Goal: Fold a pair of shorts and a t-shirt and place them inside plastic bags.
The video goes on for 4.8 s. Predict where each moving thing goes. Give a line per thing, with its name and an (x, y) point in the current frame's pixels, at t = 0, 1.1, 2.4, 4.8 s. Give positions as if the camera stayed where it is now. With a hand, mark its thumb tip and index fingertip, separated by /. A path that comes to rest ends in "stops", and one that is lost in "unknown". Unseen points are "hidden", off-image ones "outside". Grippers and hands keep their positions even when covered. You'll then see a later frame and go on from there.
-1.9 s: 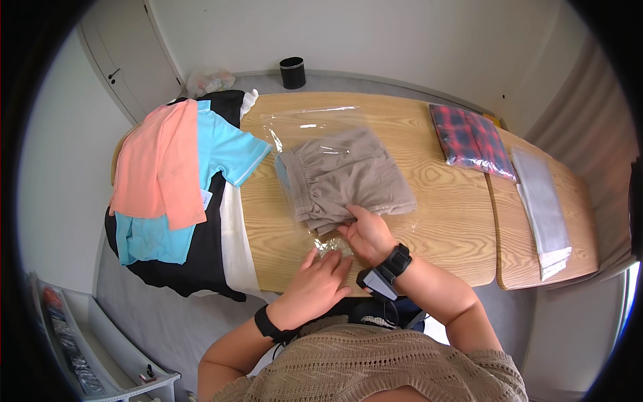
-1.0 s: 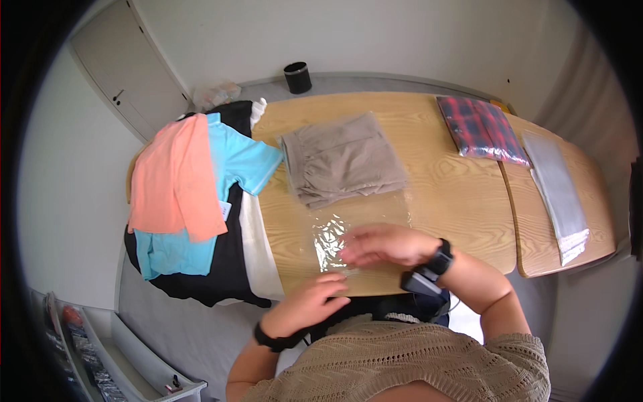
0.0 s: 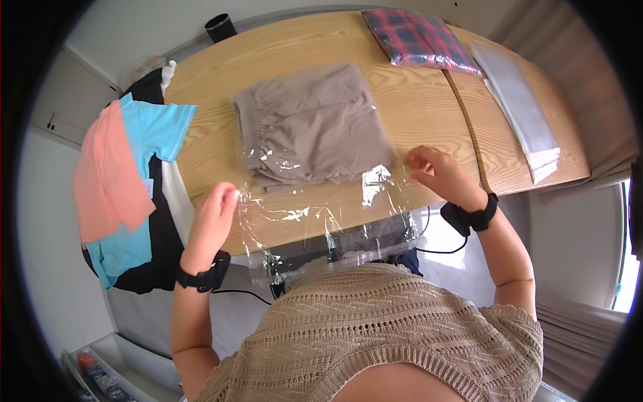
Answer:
folded taupe shorts: (311, 127) (291, 148) stops
clear plastic bag: (320, 166) (318, 153) (308, 159) (287, 151)
left hand: (236, 196)/(233, 191) (248, 209)/(262, 200) (236, 201)/(245, 217) (278, 183)/(272, 138)
right hand: (415, 174)/(409, 162) (403, 197)/(385, 178) (404, 156)/(399, 169) (304, 189)/(297, 158)

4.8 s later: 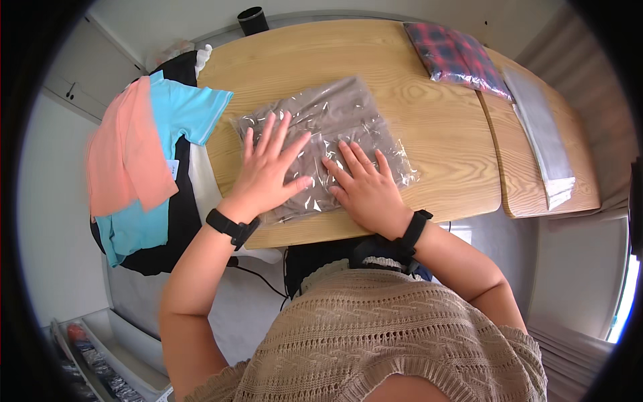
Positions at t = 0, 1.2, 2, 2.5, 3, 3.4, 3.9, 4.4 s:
folded taupe shorts: (320, 144) (320, 144) (324, 147) (298, 111) (290, 109) (346, 153) (361, 146) (378, 136)
clear plastic bag: (321, 149) (312, 151) (322, 149) (298, 111) (290, 110) (345, 152) (359, 146) (376, 136)
left hand: (308, 179)/(307, 133) (250, 142)/(271, 126) (249, 187)/(252, 178) (176, 136)/(199, 123) (240, 173)/(232, 154) (281, 141)/(275, 154) (306, 162)/(300, 155) (318, 152)/(328, 151)
right hand: (334, 188)/(329, 157) (393, 192)/(383, 173) (414, 191)/(402, 153) (377, 114)/(375, 99) (377, 98)/(378, 99) (413, 120)/(414, 114) (378, 237)/(375, 239) (412, 153)/(386, 143)

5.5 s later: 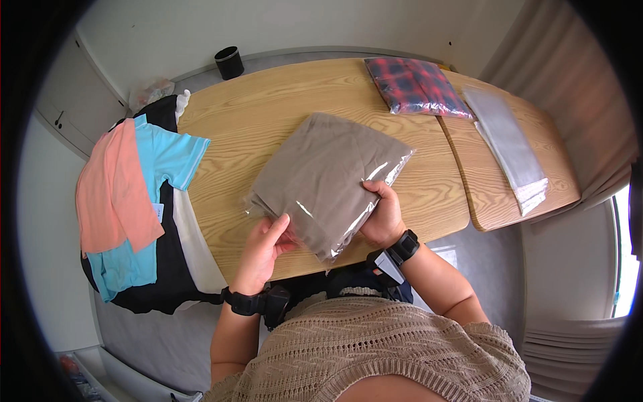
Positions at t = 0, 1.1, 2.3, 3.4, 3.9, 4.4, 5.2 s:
folded taupe shorts: (328, 181) (399, 126) (419, 80) (415, 78) (422, 79) stops
clear plastic bag: (328, 181) (399, 126) (418, 82) (415, 80) (422, 81) stops
salmon pink long-sleeved shirt: (116, 191) (116, 191) (116, 191) (116, 191) (116, 191) (108, 195) (304, 188)
left hand: (285, 217)/(289, 227) (343, 147)/(349, 157) (354, 67)/(354, 70) (334, 58)/(324, 59) (158, 168)/(146, 163) (151, 193)/(148, 191) (373, 266)/(372, 246)
right hand: (367, 182)/(347, 175) (453, 157)/(428, 126) (439, 102)/(434, 107) (434, 107)/(434, 115) (458, 117)/(454, 115) (464, 161)/(462, 159) (446, 193)/(420, 185)

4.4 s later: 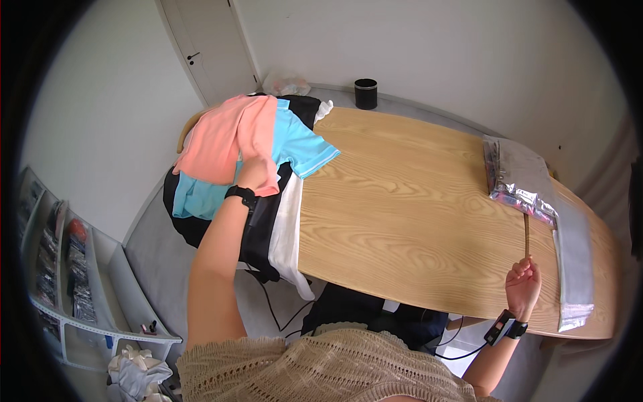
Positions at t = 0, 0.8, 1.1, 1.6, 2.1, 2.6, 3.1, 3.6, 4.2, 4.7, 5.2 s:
salmon pink long-sleeved shirt: (229, 143) (407, 225) (410, 238) (467, 280) (440, 212) (412, 211) (415, 215) (411, 208) (417, 211) (435, 216) (444, 223)
left hand: (267, 164)/(264, 162) (426, 309)/(433, 294) (341, 311)/(374, 283) (350, 285)/(375, 268) (318, 185)/(332, 185) (326, 225)/(331, 209) (343, 204)/(346, 192) (363, 150)/(363, 140) (397, 123)/(400, 108) (459, 209)/(467, 188) (449, 193)/(462, 178)
right hand: (532, 260)/(530, 257) (506, 281)/(490, 265) (487, 301)/(488, 285) (619, 238)/(618, 213) (508, 92)/(498, 94) (484, 260)/(488, 247) (477, 296)/(481, 293) (486, 307)/(487, 305) (483, 310)/(484, 306) (488, 322)/(491, 322) (489, 321)/(491, 320)

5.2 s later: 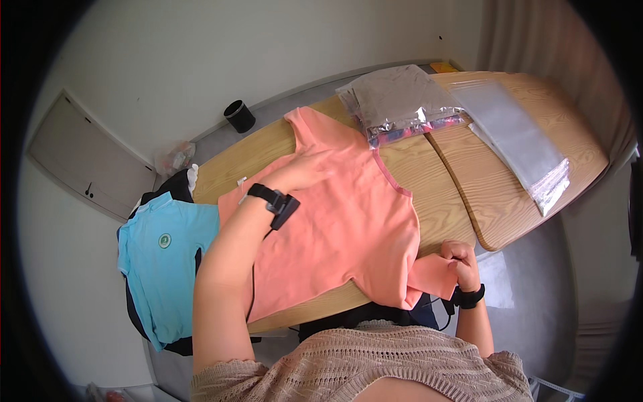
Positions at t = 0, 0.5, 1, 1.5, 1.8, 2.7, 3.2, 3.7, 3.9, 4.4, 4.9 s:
salmon pink long-sleeved shirt: (327, 221) (319, 224) (325, 228) (314, 238) (312, 237) (310, 213) (329, 216) (331, 210) (319, 209) (315, 210) (307, 217)
left hand: (330, 176)/(335, 151) (254, 305)/(255, 284) (264, 320)/(263, 304) (243, 317)/(243, 311) (247, 321)/(247, 317) (290, 276)/(292, 254) (344, 192)/(337, 175) (342, 187)/(337, 175) (383, 241)/(392, 220) (395, 254)/(388, 243) (212, 192)/(215, 163)
right hand: (450, 268)/(454, 263) (479, 266)/(473, 272) (458, 286)/(456, 286) (450, 279)/(441, 279) (436, 306)/(436, 305) (417, 209)/(417, 202) (418, 214)/(411, 212) (409, 216)/(411, 213) (407, 215)/(413, 212) (405, 213)/(411, 210) (407, 213)/(411, 207)

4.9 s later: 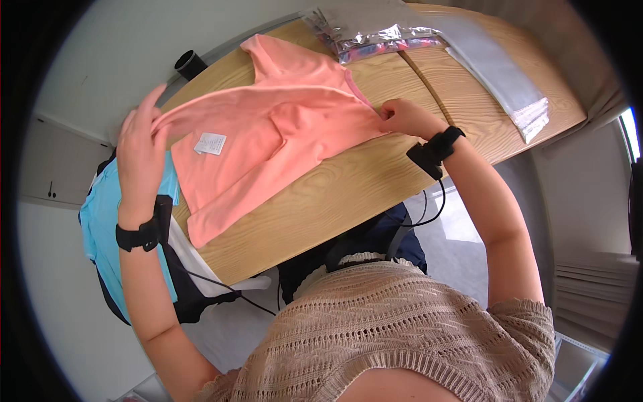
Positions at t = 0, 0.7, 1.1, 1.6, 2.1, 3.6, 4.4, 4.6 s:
salmon pink long-sleeved shirt: (271, 136) (263, 144) (263, 147) (264, 146) (266, 144) (284, 165) (301, 158) (298, 162)
left hand: (160, 125)/(161, 88) (180, 222)/(179, 217) (194, 232)/(193, 221) (193, 219)/(190, 220) (208, 239)/(214, 206) (230, 246)/(220, 221) (239, 166)/(241, 142) (235, 174)/(229, 154)
right hand: (381, 129)/(385, 123) (385, 126)/(393, 123) (387, 125)/(395, 122) (389, 125)/(395, 123) (388, 124)/(394, 120) (381, 165)/(381, 132) (300, 52)/(308, 57) (301, 60)/(312, 56)

